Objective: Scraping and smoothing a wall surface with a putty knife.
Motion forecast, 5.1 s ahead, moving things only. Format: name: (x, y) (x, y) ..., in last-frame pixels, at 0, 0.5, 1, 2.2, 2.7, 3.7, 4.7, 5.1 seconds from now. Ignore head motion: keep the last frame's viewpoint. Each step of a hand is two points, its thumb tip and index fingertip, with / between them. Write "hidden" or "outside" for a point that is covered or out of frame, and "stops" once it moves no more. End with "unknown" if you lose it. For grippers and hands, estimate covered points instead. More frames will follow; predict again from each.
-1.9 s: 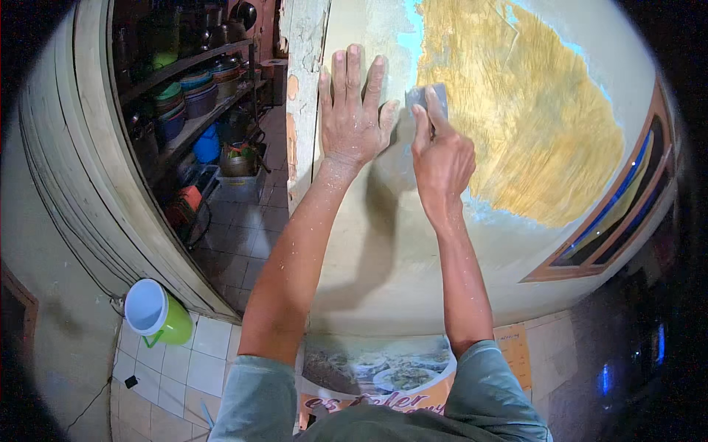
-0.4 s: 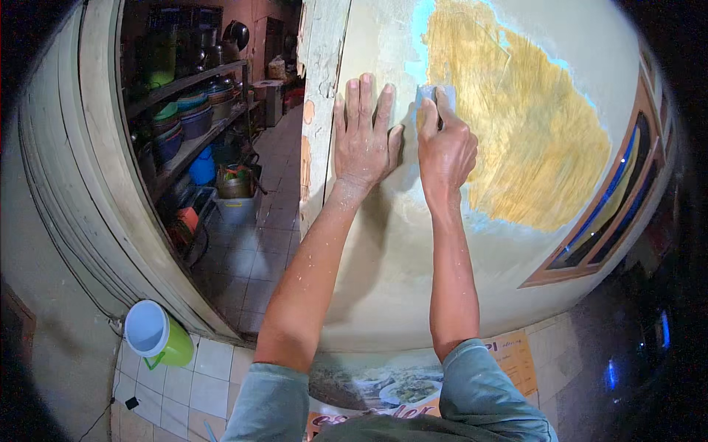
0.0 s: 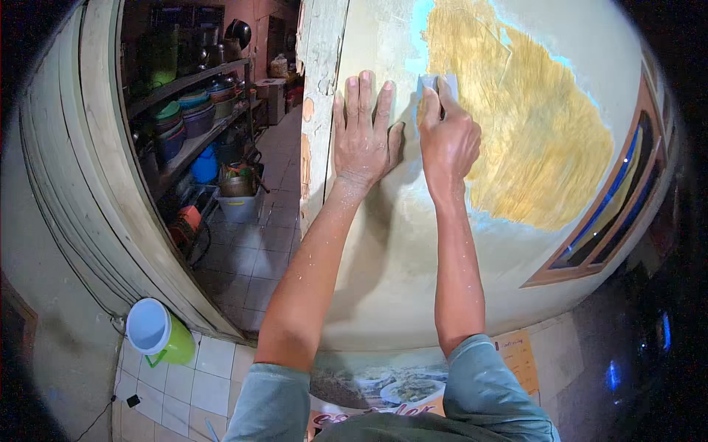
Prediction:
metal putty knife: (438, 93) (436, 110) (438, 93) (438, 95) (438, 98) (446, 69) (445, 52) (443, 33)
right hand: (430, 99)/(440, 92) (430, 108)/(439, 101) (431, 100)/(439, 92) (431, 98)/(439, 89) (428, 95)/(437, 96) (431, 75)/(440, 73) (435, 62)/(445, 58) (432, 43)/(445, 43)

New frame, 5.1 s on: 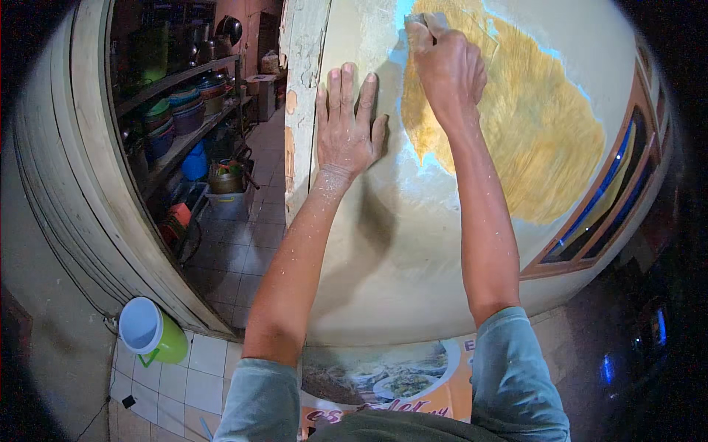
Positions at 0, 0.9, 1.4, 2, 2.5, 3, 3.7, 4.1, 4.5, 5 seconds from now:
metal putty knife: (427, 24) (424, 42) outside (428, 16) (424, 72) (416, 126) (423, 174) (434, 191) (425, 194) (390, 190)
left hand: (384, 117)/(373, 75) (381, 118)/(369, 77) (381, 118)/(370, 77) (379, 119)/(367, 77) (383, 118)/(373, 75) (380, 117)/(368, 76) (369, 118)/(361, 76) (359, 117)/(351, 76) (363, 154)/(352, 116) (376, 230)/(368, 222)
right hand: (415, 34)/(429, 35) (417, 37)/(427, 49) (422, 12)/(436, 18) (421, 16)/(439, 24) (431, 3)/(445, 6) (406, 134)/(414, 117) (422, 189)/(434, 169) (430, 203)/(441, 182) (420, 205)/(431, 184) (392, 201)/(400, 174)

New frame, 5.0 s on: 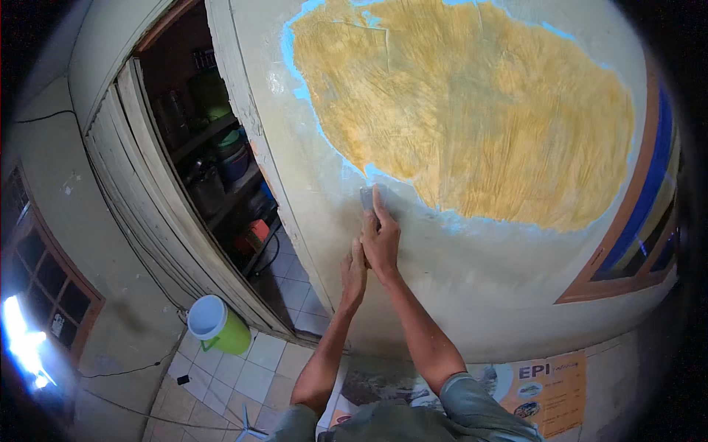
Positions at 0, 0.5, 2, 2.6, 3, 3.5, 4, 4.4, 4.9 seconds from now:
metal putty knife: (371, 203) (380, 217) (327, 121) (299, 79) (290, 47) (294, 34) (298, 37) (302, 39) (295, 50)
left hand: (362, 240)/(368, 234) (376, 235)/(386, 244) (335, 151)/(321, 126) (303, 101)/(294, 82) (293, 69)/(287, 52) (290, 51)/(286, 46) (287, 42)/(287, 36) (298, 59)/(294, 52) (297, 68)/(289, 50)
right hand: (373, 213)/(381, 187) (393, 213)/(395, 185) unknown

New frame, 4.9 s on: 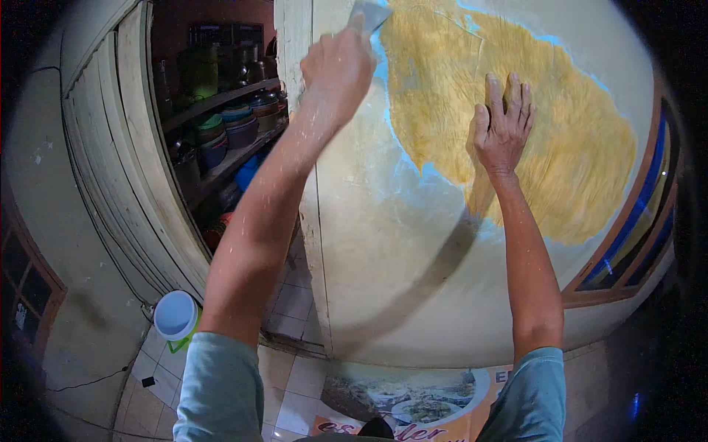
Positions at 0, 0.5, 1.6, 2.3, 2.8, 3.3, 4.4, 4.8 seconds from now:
metal putty knife: (366, 20) (365, 65) (365, 123) (378, 168) (388, 204) (395, 216) (402, 214) (395, 186)
left hand: (366, 39)/(356, 18) (365, 85)/(353, 63) (362, 146)/(353, 117) (374, 195)/(368, 164) (385, 229)/(383, 200) (390, 238)/(389, 211) (395, 237)/(392, 206) (390, 218)/(385, 188)
right hand: (484, 106)/(492, 76) (446, 54)/(462, 27) (445, 53)/(466, 25) (446, 54)/(465, 24) (449, 57)/(466, 26) (448, 113)/(453, 80) (460, 110)/(468, 80) (459, 109)/(467, 78)

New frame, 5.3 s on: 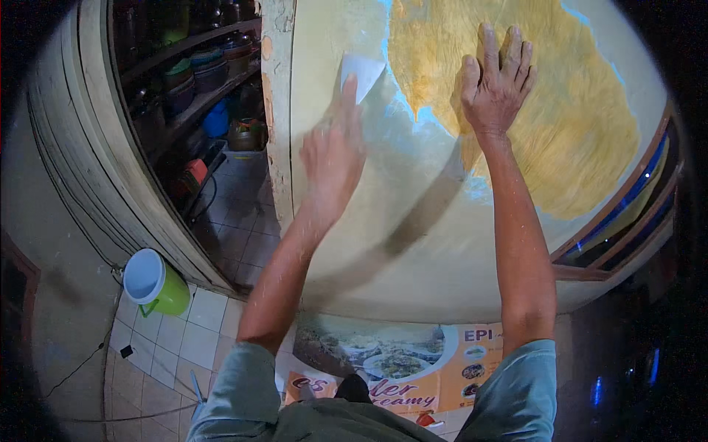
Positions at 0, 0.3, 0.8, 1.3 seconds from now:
metal putty knife: (357, 80) (332, 88) (306, 112) (306, 104)
left hand: (356, 120)/(349, 84) (331, 118)/(326, 85) (305, 137)/(300, 104) (304, 124)/(299, 93)

